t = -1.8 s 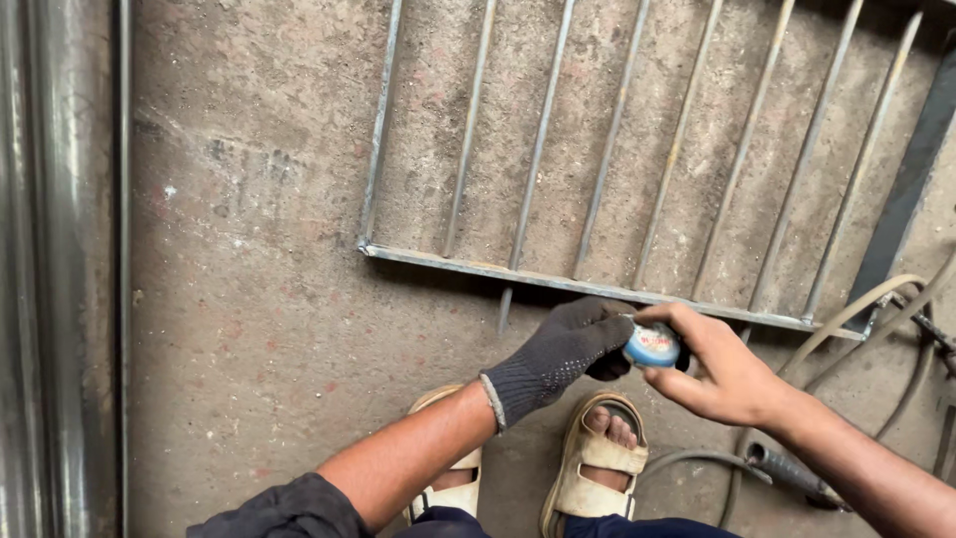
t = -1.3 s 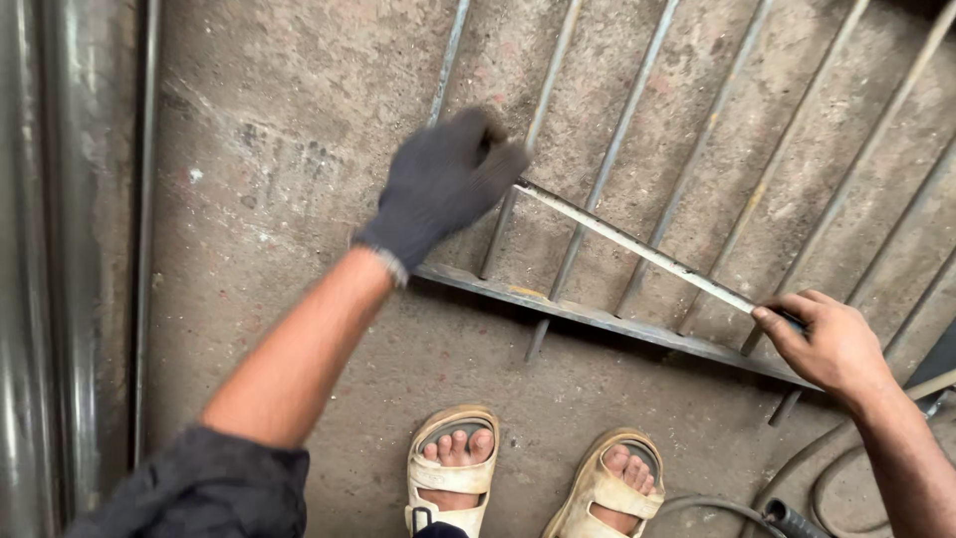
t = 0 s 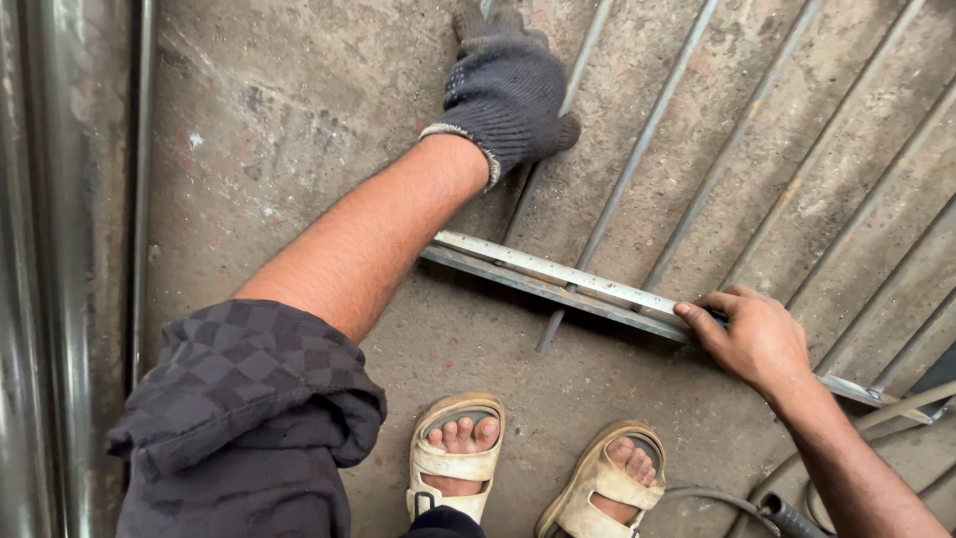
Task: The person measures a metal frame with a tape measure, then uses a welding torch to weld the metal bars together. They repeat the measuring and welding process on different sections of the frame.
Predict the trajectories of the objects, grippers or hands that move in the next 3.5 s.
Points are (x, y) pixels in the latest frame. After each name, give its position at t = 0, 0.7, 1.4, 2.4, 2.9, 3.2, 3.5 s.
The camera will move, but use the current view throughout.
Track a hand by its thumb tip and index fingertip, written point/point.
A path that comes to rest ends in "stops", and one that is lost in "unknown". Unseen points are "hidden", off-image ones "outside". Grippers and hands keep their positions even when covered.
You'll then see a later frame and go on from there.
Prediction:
blue and white tape measure: (714, 317) (713, 317) (712, 313) (716, 317) (752, 323) (793, 344) (798, 350)
left hand: (572, 125)/(534, 84) (569, 135)/(533, 107) (565, 131)/(532, 109) (551, 126)/(538, 106) (552, 121)/(535, 107) (558, 125)/(535, 105) (561, 128)/(533, 108)
right hand: (682, 310)/(701, 306) (682, 312)/(699, 308) (679, 306)/(696, 304) (682, 310)/(700, 305) (717, 318)/(730, 314) (756, 338)/(770, 338) (760, 344)/(771, 340)

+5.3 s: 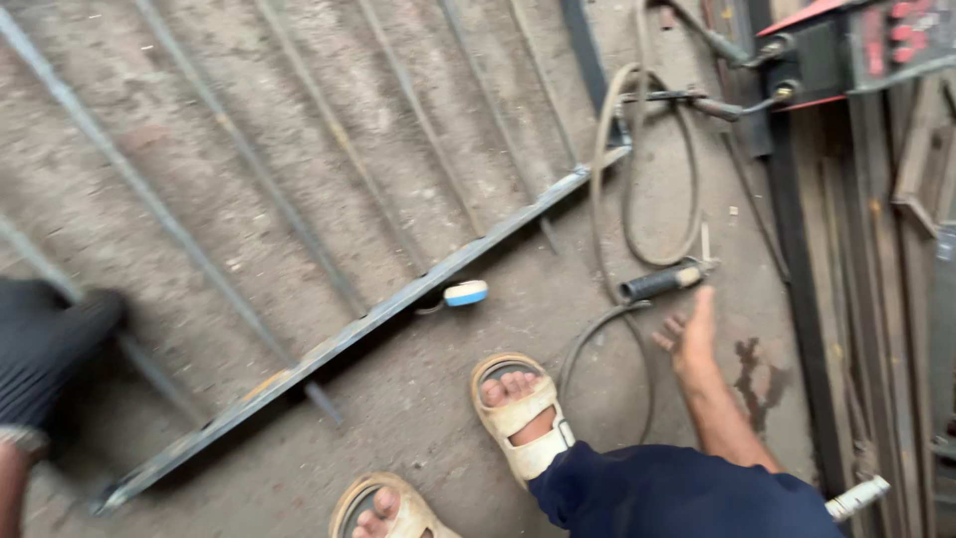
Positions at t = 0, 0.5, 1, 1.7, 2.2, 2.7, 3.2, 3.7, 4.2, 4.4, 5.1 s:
welding torch (black electrode holder): (665, 282) (723, 249) (654, 129) (295, 292) (298, 305) (268, 333) (260, 362) (268, 361) (284, 360) (298, 346) (267, 333)
left hand: (135, 288)/(96, 329) (104, 295)/(66, 318) (106, 302)/(82, 311) (98, 293)/(71, 294) (110, 290)/(80, 304) (106, 293)/(72, 303) (108, 294)/(89, 303) (103, 291)/(69, 299) stops
right hand: (710, 292)/(706, 299) (770, 222)/(751, 211) (631, 192)/(619, 69) (381, 322)/(291, 264) (367, 338)/(291, 275) (346, 363)/(254, 302) (346, 391)/(230, 347) (354, 382)/(246, 345) (372, 375)/(267, 343) (365, 382)/(295, 318) (333, 373)/(263, 300)

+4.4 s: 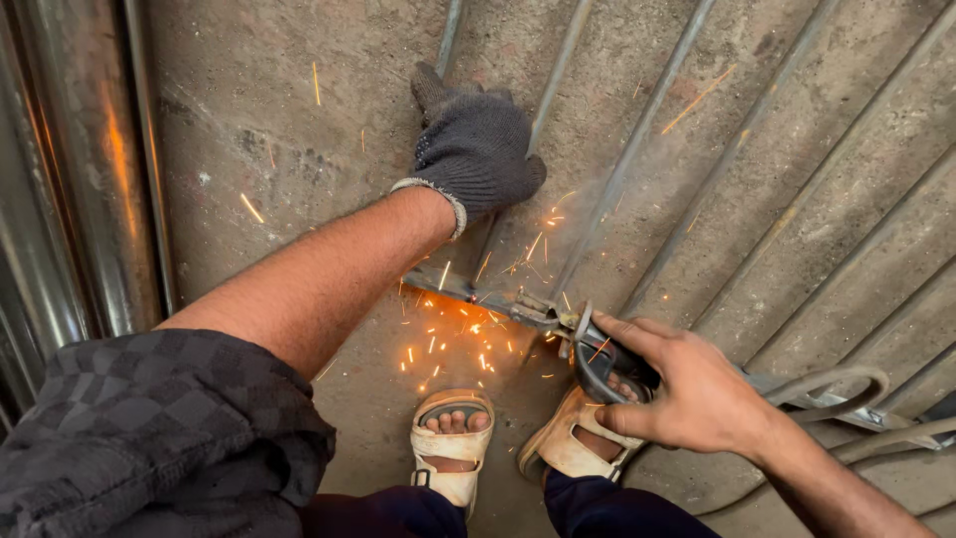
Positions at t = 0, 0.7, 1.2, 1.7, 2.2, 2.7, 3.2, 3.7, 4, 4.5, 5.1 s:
welding torch (black electrode holder): (595, 341) (603, 325) (585, 326) (586, 313) (626, 314) (605, 317) (756, 309) (862, 324) (836, 270) (782, 297) (607, 333)
left hand: (536, 169)/(503, 145) (537, 168)/(502, 141) (529, 168)/(506, 154) (521, 171)/(494, 170) (530, 169)/(502, 154) (537, 168)/(507, 138) (535, 167)/(502, 150) (534, 167)/(506, 157) (536, 166)/(508, 154) (539, 166)/(502, 147) (543, 145)/(515, 133)
right hand: (612, 420)/(604, 312) (611, 400)/(617, 295) (599, 408)/(592, 295) (597, 389)/(589, 273) (633, 393)/(642, 281) (611, 395)/(618, 283) (729, 370)/(764, 268) (796, 306)/(863, 239) (767, 310)/(826, 235) (744, 372)/(792, 270) (603, 412)/(623, 307)

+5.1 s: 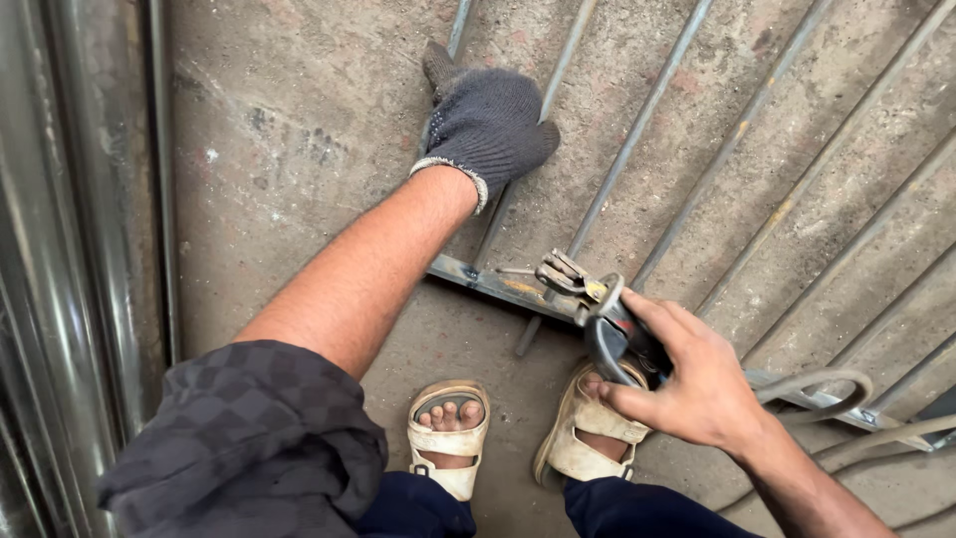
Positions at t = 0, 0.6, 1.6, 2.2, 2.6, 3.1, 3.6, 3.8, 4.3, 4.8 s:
welding torch (black electrode holder): (609, 314) (589, 320) (587, 304) (613, 317) (588, 316) (575, 316) (571, 314) (575, 309) (586, 317) (566, 318)
right hand: (604, 391)/(625, 289) (589, 395)/(608, 292) (590, 373)/(603, 274) (607, 384)/(629, 279) (588, 390)/(610, 290) (575, 390)/(593, 290) (574, 387)/(588, 283) (578, 385)/(584, 282) (585, 385)/(606, 284) (574, 391)/(585, 291)

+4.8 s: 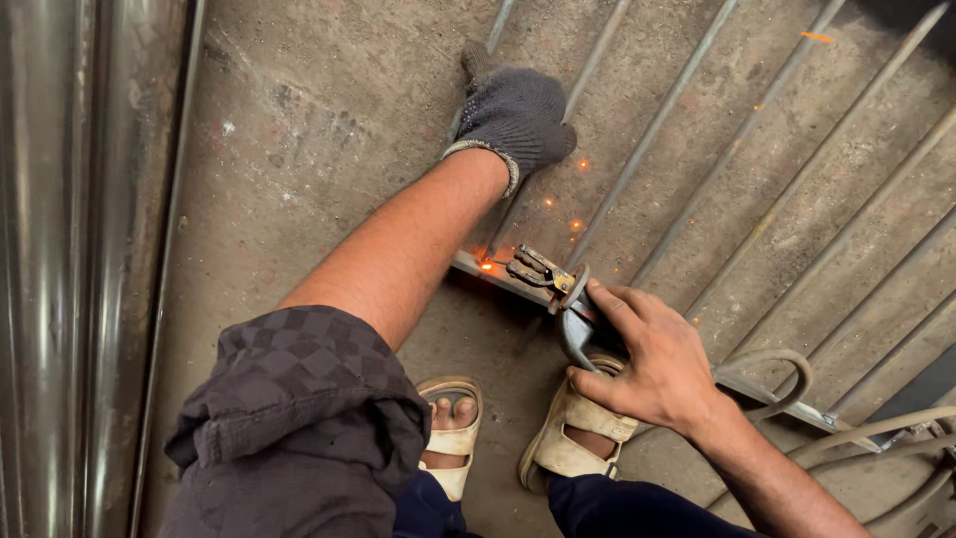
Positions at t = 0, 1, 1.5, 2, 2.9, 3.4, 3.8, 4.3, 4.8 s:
welding torch (black electrode holder): (577, 306) (567, 300) (569, 293) (593, 302) (576, 307) (591, 307) (585, 309) (578, 309) (594, 326)
left hand: (566, 133)/(546, 112) (554, 131)/(539, 122) (557, 128)/(541, 123) (559, 130)/(544, 115) (554, 135)/(540, 130) (564, 128)/(543, 115) (559, 134)/(545, 114) (564, 136)/(544, 121) (571, 95)/(563, 85)
right hand: (582, 377)/(595, 282) (574, 364)/(577, 265) (578, 358)/(575, 261) (593, 366)/(609, 275) (572, 372)/(589, 284) (584, 370)/(605, 280) (579, 375)/(600, 286) (574, 372)/(591, 286) (580, 374)/(608, 293)

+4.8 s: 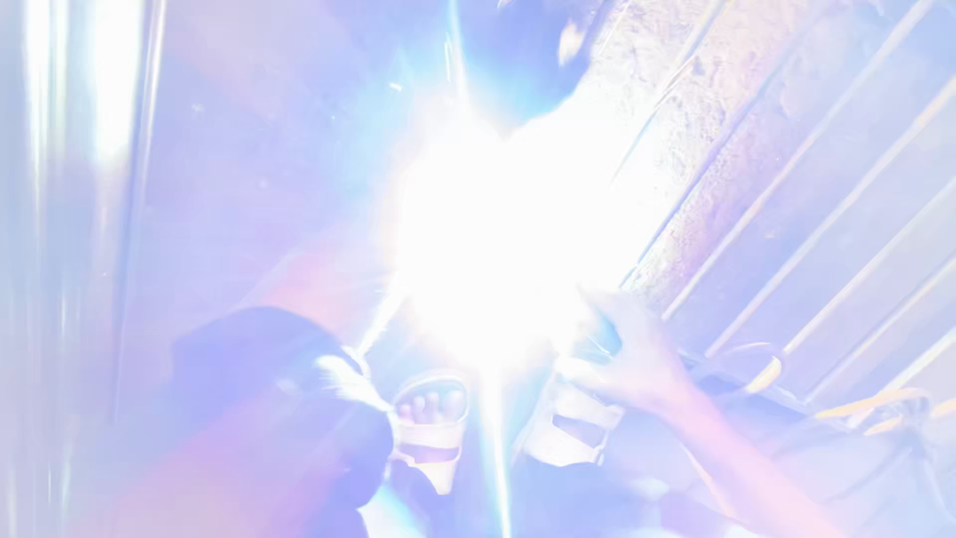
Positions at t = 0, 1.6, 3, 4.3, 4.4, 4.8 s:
blue and white tape measure: hidden (679, 404) (672, 397) (793, 484) (807, 518) (875, 445)
welding torch (black electrode holder): (586, 317) outside hidden hidden hidden outside
left hand: (564, 78)/(556, 68) (660, 147)/(681, 137) (392, 100)/(400, 88) (777, 402)/(743, 355) (781, 404)/(736, 364) (810, 339)/(771, 328)
right hand: (572, 365)/(599, 283) outside (645, 376)/(674, 350) (773, 370)/(777, 332) (784, 404)/(857, 359) (784, 360)/(810, 324)

